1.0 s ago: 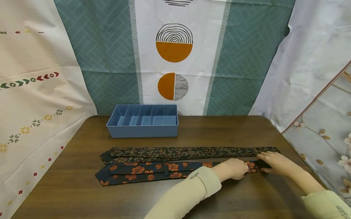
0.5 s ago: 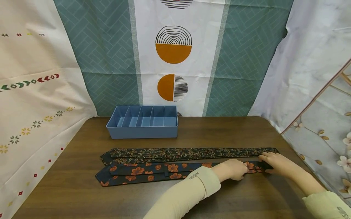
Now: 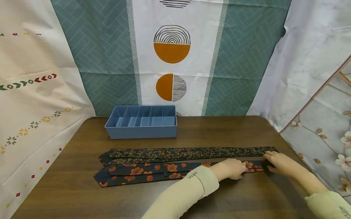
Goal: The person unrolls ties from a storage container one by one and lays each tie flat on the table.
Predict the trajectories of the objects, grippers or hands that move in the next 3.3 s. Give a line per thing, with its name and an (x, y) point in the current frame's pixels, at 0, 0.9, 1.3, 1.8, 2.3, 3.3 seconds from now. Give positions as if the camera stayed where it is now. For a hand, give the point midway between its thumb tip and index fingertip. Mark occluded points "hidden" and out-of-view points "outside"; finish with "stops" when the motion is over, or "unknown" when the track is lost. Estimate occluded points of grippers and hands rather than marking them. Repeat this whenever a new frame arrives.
right hand: (264, 166) (271, 161) (271, 156) stops

